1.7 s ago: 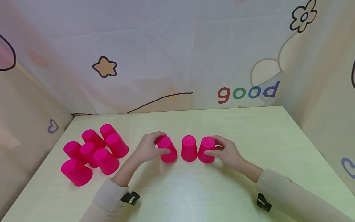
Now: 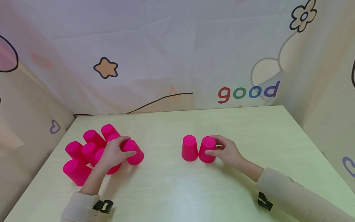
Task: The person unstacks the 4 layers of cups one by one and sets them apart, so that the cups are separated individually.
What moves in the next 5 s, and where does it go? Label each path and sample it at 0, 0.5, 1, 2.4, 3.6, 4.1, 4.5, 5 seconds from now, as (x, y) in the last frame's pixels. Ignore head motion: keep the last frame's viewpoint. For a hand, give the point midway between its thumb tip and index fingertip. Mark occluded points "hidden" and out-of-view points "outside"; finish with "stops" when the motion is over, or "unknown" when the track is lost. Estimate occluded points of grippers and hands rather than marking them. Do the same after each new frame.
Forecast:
pink plastic cup: (190, 148) (190, 148) (190, 148) (190, 148) (187, 149) (176, 154) (162, 159) (148, 161)
left hand: (138, 142) (136, 142) (133, 140) (187, 137) (189, 142) (178, 146) (165, 150) (151, 153)

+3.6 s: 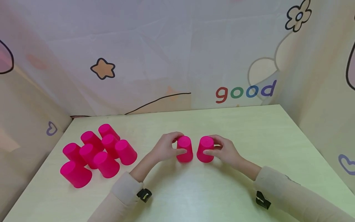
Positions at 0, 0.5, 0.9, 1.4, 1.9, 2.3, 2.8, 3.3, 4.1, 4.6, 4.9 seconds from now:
pink plastic cup: (185, 149) (174, 154) (161, 159) (146, 162) (132, 165) (122, 168) (108, 173) (106, 178) stops
pink plastic cup: (206, 149) (206, 149) (206, 149) (206, 149) (206, 149) (206, 149) (206, 149) (206, 149) (206, 149) (196, 151) (187, 149)
left hand: (187, 142) (176, 146) (164, 150) (149, 153) (136, 155) (125, 159) (112, 162) (109, 166) (110, 169) stops

